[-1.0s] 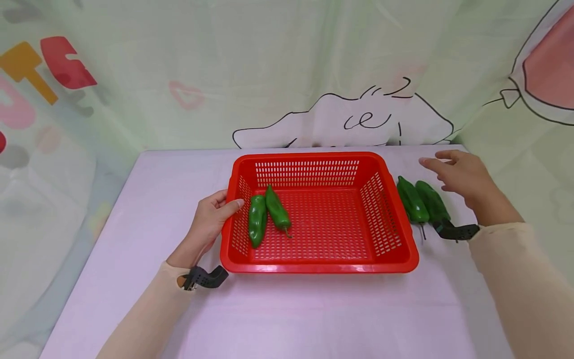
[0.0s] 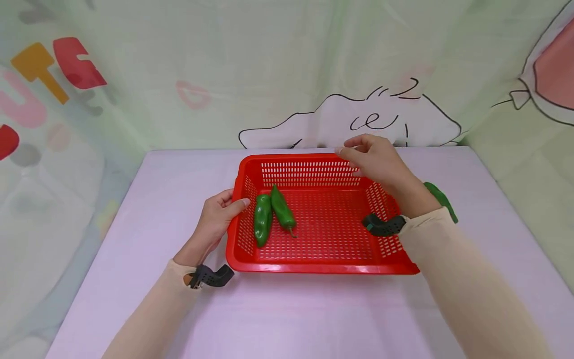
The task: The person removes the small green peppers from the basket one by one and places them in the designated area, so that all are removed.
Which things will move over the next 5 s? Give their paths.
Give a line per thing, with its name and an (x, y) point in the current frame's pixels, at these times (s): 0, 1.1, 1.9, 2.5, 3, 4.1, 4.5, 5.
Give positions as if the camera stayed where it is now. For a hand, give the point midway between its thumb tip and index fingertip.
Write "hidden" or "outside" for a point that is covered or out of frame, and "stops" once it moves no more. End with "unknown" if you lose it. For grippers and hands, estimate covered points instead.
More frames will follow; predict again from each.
green pepper: (283, 209) (283, 209) (283, 210) (288, 208) (291, 192) (331, 171) (353, 166) (382, 162)
right hand: (352, 147) (299, 185) (294, 210) (299, 212) (301, 196) (341, 173) (362, 167) (391, 160)

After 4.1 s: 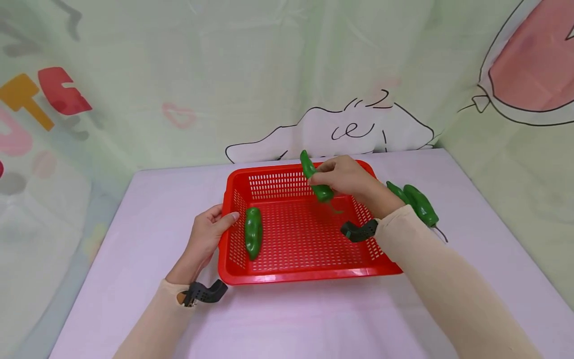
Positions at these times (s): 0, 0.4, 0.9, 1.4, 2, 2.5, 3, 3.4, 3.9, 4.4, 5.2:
green pepper: (315, 177) (335, 172) (362, 167) (395, 163) (428, 171) (443, 181) (443, 192) (440, 197) (440, 200) stops
right hand: (325, 180) (343, 172) (369, 165) (403, 163) (438, 168) (454, 180) (455, 191) (452, 196) (453, 201) (454, 202) (427, 153)

